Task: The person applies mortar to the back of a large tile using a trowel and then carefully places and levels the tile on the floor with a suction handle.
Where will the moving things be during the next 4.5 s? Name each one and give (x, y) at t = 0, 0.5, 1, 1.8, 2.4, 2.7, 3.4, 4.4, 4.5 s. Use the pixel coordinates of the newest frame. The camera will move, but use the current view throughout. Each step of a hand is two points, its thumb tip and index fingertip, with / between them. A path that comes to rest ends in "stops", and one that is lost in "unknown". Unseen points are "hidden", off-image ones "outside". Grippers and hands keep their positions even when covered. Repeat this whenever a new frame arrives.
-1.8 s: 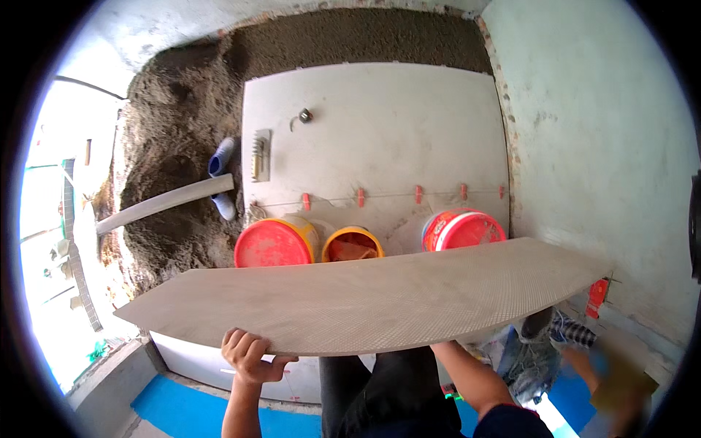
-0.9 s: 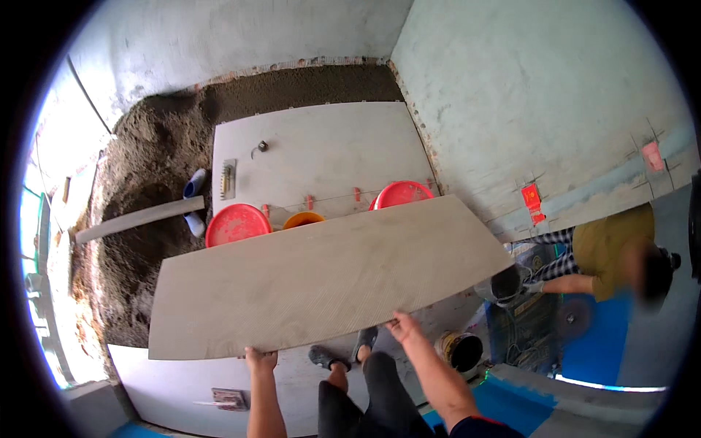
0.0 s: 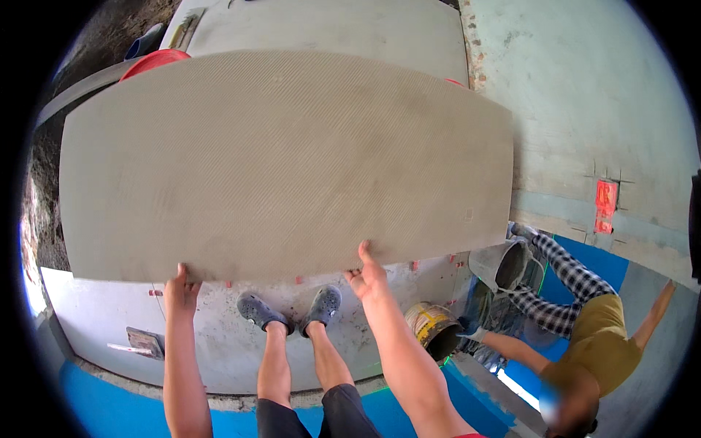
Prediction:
large beige-backed tile: (290, 164) (293, 129) (286, 104) stops
grey mortar bucket: (501, 265) (501, 265) (501, 265) (501, 265) (501, 265) (513, 265) (499, 275) (248, 410) (203, 386)
left hand: (179, 264)/(184, 262) (177, 218)/(184, 224) (227, 339)/(225, 347) (251, 428)/(245, 432) (294, 405)/(289, 404) (296, 422)/(291, 420) outside (248, 431)/(252, 388) (206, 411)/(219, 362)
right hand: (364, 242)/(359, 244) (365, 197)/(359, 203) (350, 352)/(354, 361) (406, 413)/(408, 410) (529, 312)/(523, 315) (525, 271)/(515, 275) (515, 279)/(506, 286) outside outside

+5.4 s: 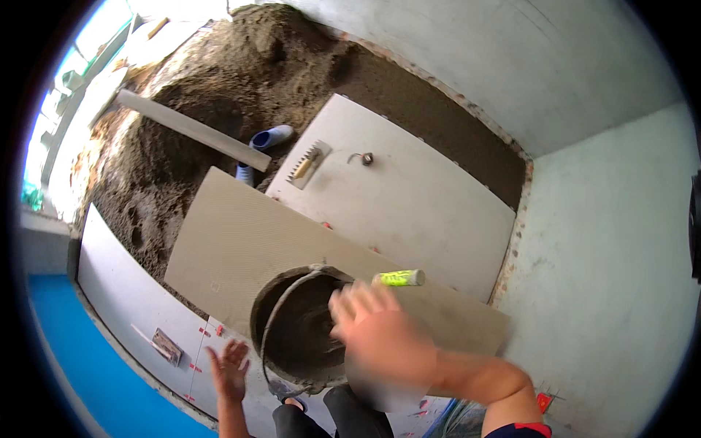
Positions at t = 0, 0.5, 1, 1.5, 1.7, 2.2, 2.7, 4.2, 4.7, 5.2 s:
grey mortar bucket: (310, 326) (310, 326) (321, 319) (318, 324) (316, 324) (313, 327) (311, 325) (411, 324) (413, 328) (415, 330)
green-handled trowel: (389, 279) (383, 316) (409, 310) (440, 380) (370, 354) (418, 373) (427, 392) (346, 378) (410, 374) (353, 377)
left hand: (207, 349)/(236, 341) (247, 320)/(226, 301) (251, 297)/(252, 305) (242, 303)/(251, 314) (239, 305)/(246, 320) (235, 309)/(243, 326) (229, 302)/(247, 320) (409, 368)/(405, 361) (388, 363)/(385, 359) (390, 365)/(388, 358)
right hand: (344, 336)/(345, 308) (416, 347)/(421, 340) (419, 348)/(425, 338) (433, 405)/(435, 390) (389, 392)/(401, 387) (436, 392)/(444, 402) (439, 412)/(432, 419) (415, 374)/(419, 364) (449, 392)/(457, 387) (415, 380)/(418, 372)

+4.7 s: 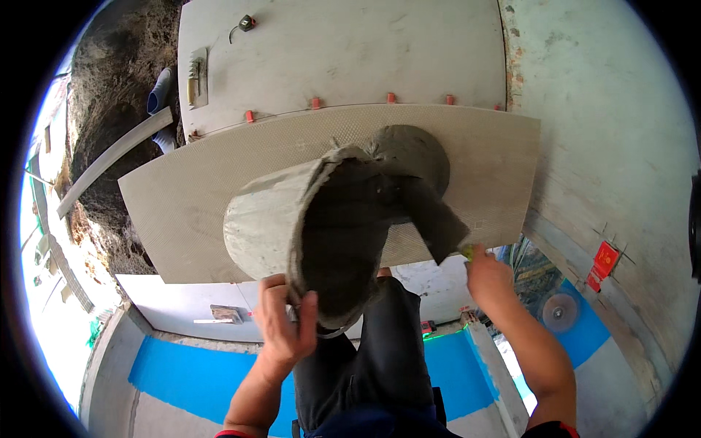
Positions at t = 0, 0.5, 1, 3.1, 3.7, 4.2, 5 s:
grey mortar bucket: (312, 232) (317, 232) (288, 243) (288, 236) (284, 237) (254, 247) (236, 261)
green-handled trowel: (438, 224) (371, 258) (460, 243) (378, 180) (367, 265) (420, 232) (396, 241)
left hand: (306, 295)/(294, 295) (312, 295)/(295, 293) (212, 300)/(213, 296) (236, 256)/(222, 248) (223, 267)/(213, 255) (164, 274)/(182, 267) (142, 296)/(172, 302)
right hand: (468, 266)/(480, 257) (403, 271)/(405, 256) (471, 303)/(478, 299) (403, 200)/(421, 184) (408, 279)/(421, 263) (427, 275)/(443, 264) (230, 344)/(232, 317)

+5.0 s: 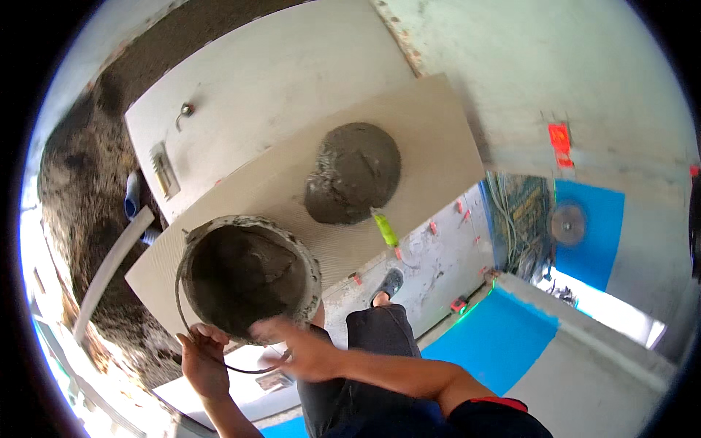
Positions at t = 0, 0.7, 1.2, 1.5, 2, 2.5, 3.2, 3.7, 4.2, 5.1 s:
grey mortar bucket: (250, 279) (394, 322) (433, 310) (436, 328) (417, 338) (419, 332) stops
green-handled trowel: (376, 216) (376, 216) (376, 216) (376, 216) (376, 216) (376, 216) (396, 166) (286, 262) (421, 183) (384, 167)
left hand: (174, 335)/(204, 333) (405, 364)/(419, 376) (428, 335)/(419, 334) (307, 320)/(299, 323) (300, 361)/(287, 364) (269, 337)/(259, 335) (252, 322)/(236, 316) (311, 335)/(307, 344) (338, 342)/(313, 338) (369, 368)/(349, 374)
right hand: (270, 352)/(264, 330) (393, 394)/(392, 386) (434, 346)/(431, 346) (442, 347)/(441, 350) (420, 362)/(417, 362) (429, 302)/(427, 294) (411, 186)/(422, 191) (304, 284)/(318, 279) (425, 204)/(432, 209) (405, 177)/(408, 181)

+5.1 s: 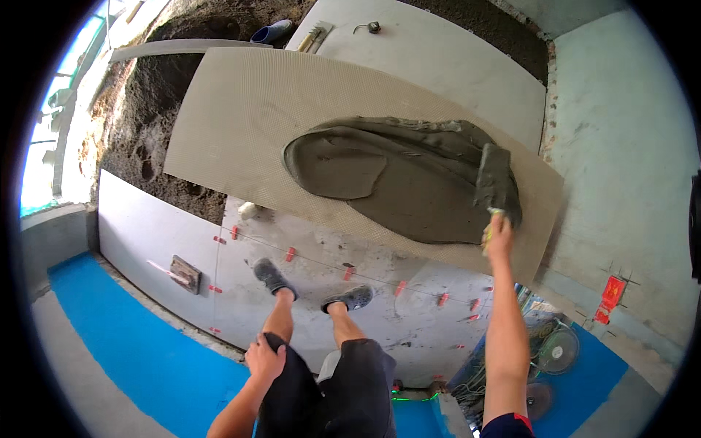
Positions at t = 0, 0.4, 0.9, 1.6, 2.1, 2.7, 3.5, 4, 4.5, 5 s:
green-handled trowel: (493, 186) (440, 153) (255, 137) (371, 189) (217, 153) (454, 164) (393, 119) (217, 120) (224, 90) (346, 120)
left hand: (284, 349)/(260, 333) (272, 357)/(253, 341) (261, 346)/(246, 329) (271, 352)/(255, 338) (262, 346)/(248, 330) (253, 314)/(237, 298) (280, 331)/(259, 322) stops
right hand: (497, 213)/(492, 222) (474, 172)/(461, 187) (266, 152)/(279, 160) (391, 214)/(380, 224) (231, 178)/(246, 177) (451, 195)/(452, 207) (425, 132)/(425, 156) (239, 126)/(250, 144) (239, 103)/(256, 97) (358, 148)/(372, 162)

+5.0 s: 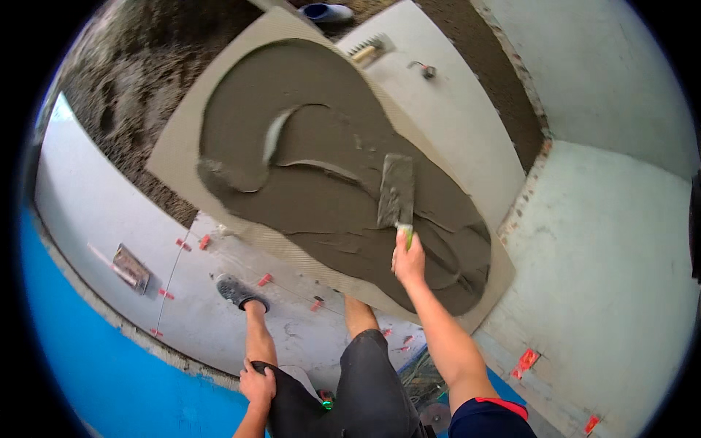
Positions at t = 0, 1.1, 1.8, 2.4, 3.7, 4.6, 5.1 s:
green-handled trowel: (398, 197) (503, 254) (485, 188) (393, 183) (258, 171) (289, 129) (309, 33)
left hand: (267, 371)/(243, 360) (259, 370)/(236, 360) (263, 369)/(240, 358) (264, 371)/(241, 362) (263, 368)/(241, 357) (279, 368)/(258, 360) (283, 370)/(261, 364)
right hand: (400, 231)/(401, 242) (497, 274)/(493, 283) (488, 207)/(480, 215) (405, 217)/(394, 231) (287, 207)/(301, 211) (319, 151)/(339, 143) (335, 38)/(346, 57)

